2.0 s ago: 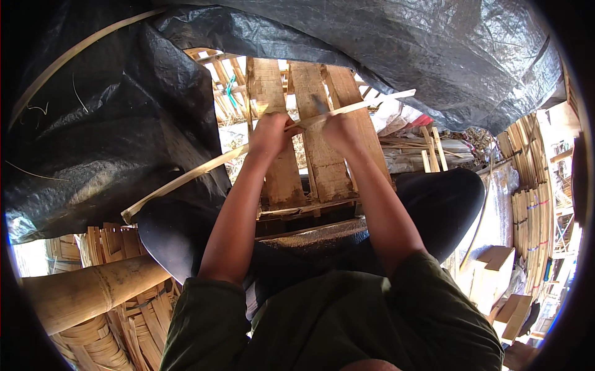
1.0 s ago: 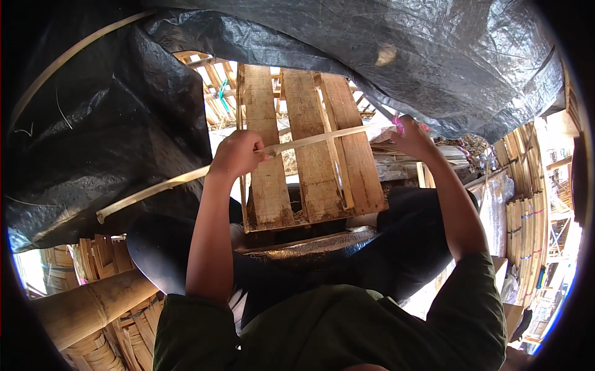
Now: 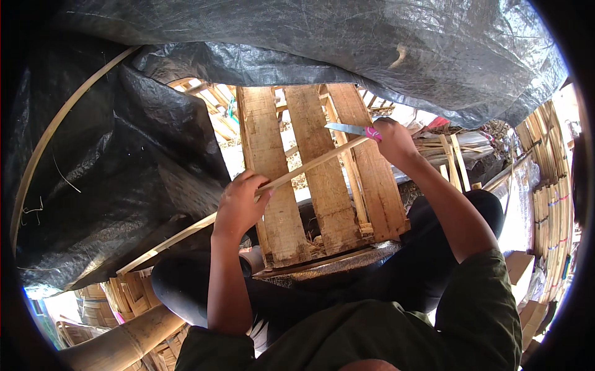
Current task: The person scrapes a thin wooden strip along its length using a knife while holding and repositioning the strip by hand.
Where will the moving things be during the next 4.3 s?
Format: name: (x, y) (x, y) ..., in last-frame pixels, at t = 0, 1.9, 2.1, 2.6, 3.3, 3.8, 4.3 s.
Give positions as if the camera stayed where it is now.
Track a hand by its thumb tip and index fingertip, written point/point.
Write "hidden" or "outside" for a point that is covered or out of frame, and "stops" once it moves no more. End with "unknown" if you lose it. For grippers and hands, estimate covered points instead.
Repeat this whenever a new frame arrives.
thin wooden strip: (271, 185) (284, 177) (284, 179) (295, 171) (297, 170) (297, 170) (304, 167)
knife with pink handle: (359, 131) (379, 121) (377, 120) (381, 110) (388, 113) (384, 118) (392, 114)
left hand: (272, 191)/(266, 182) (281, 182)/(274, 178) (281, 185)/(275, 181) (287, 179)/(286, 174) (291, 179)/(288, 170) (289, 178)/(287, 172) (293, 175)/(290, 171)
right hand: (377, 134)/(376, 132) (380, 122)/(385, 138) (381, 121)/(385, 135) (382, 118)/(388, 126) (392, 113)/(394, 127) (386, 118)/(387, 136) (386, 119)/(393, 127)

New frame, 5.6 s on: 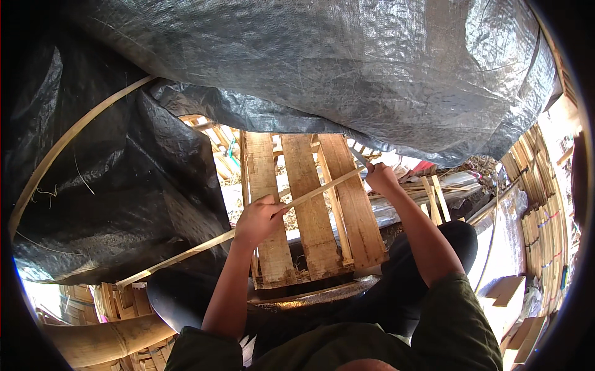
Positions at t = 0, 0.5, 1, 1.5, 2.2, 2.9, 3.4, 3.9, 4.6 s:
thin wooden strip: (288, 206) (291, 206) (291, 205) (293, 206) (292, 208) (293, 206) (302, 204) (301, 202) (293, 204)
knife with pink handle: (364, 161) (372, 160) (363, 165) (373, 161) (373, 163) (364, 167) (383, 161) (372, 161) (335, 174)
right hand: (367, 165)/(374, 173) (375, 162)/(381, 170) (371, 165)/(373, 177) (377, 167)/(382, 174) (374, 168)/(377, 175) (370, 170)/(373, 178) (374, 167)/(378, 176) (367, 168)/(372, 178) (344, 178)/(350, 184)

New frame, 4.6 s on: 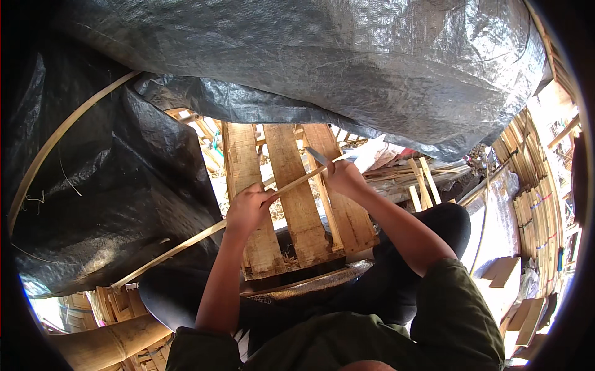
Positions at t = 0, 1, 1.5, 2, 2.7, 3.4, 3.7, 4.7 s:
thin wooden strip: (280, 192) (283, 192) (278, 194) (285, 192) (278, 194) (282, 194) (280, 191) (266, 199)
knife with pink handle: (323, 160) (362, 148) (351, 150) (358, 149) (361, 147) (372, 141) (369, 137) (363, 142)
left hand: (277, 197)/(273, 195) (280, 198)/(275, 196) (281, 196)/(278, 194) (282, 198)/(278, 194) (282, 197)/(277, 192) (279, 198)/(275, 193) (278, 198)/(274, 194) (263, 206)/(259, 201)
right hand: (332, 164)/(338, 169) (355, 152)/(359, 162) (357, 154)/(363, 163) (350, 161)/(357, 159) (363, 153)/(366, 158) (373, 143)/(378, 156) (371, 143)/(375, 152) (355, 146)/(374, 149)

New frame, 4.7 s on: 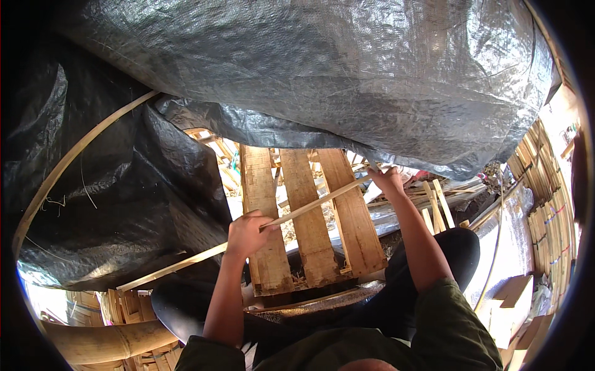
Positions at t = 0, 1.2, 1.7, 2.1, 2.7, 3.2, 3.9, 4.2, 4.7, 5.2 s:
knife with pink handle: (375, 167) (370, 168) (363, 171) (361, 173) (360, 174) (359, 177) (382, 169) (361, 175) (364, 172) (359, 174)
left hand: (276, 227)/(273, 223) (283, 222)/(278, 219) (282, 224)/(272, 223) (282, 223)/(273, 222) (283, 223)/(274, 222) (282, 224)/(273, 224) (287, 220)/(278, 220) stops
right hand: (367, 171)/(386, 173) (369, 171)/(381, 175) (368, 177)/(370, 181) (367, 174)/(371, 182) (367, 178)/(371, 185) (366, 178)/(372, 189) (379, 170)/(381, 180) (363, 179)/(366, 185) (372, 176)/(375, 185) (366, 178)/(369, 185)

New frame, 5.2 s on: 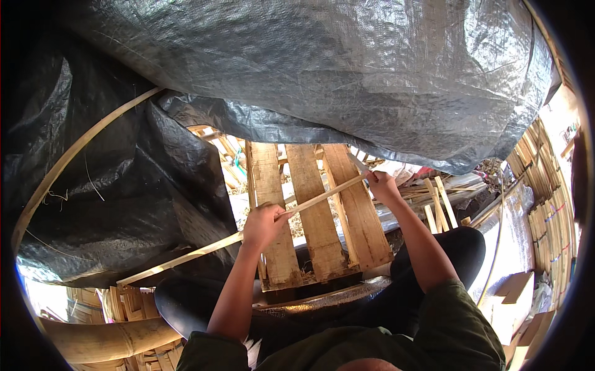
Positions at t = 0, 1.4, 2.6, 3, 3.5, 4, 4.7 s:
knife with pink handle: (362, 168) (369, 163) (370, 163) (369, 163) (369, 166) (374, 165) (351, 177)

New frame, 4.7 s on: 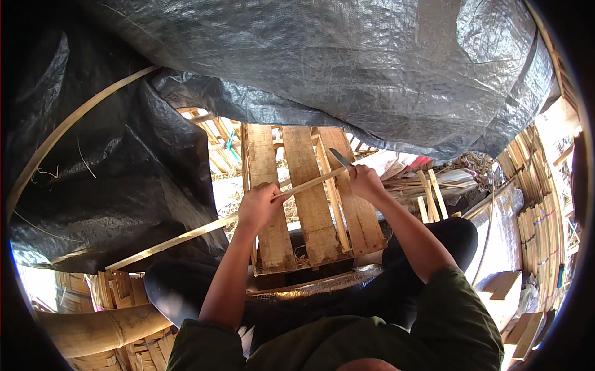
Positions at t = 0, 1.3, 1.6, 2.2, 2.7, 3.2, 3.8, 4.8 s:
knife with pink handle: (345, 162) (364, 152) (354, 153) (383, 153) (379, 153) (348, 156) (353, 158) (370, 165)
left hand: (287, 196)/(275, 197) (287, 197)/(276, 196) (286, 196)/(274, 196) (288, 197)/(277, 196) (298, 192)/(286, 191) (288, 194)/(277, 195) stops
right hand: (354, 165)/(358, 172) (371, 153)/(371, 159) (365, 157)/(366, 162) (384, 154)/(386, 162) (383, 155)/(386, 159) (358, 161)/(364, 168) (362, 160)/(367, 168) (374, 165)/(385, 178)

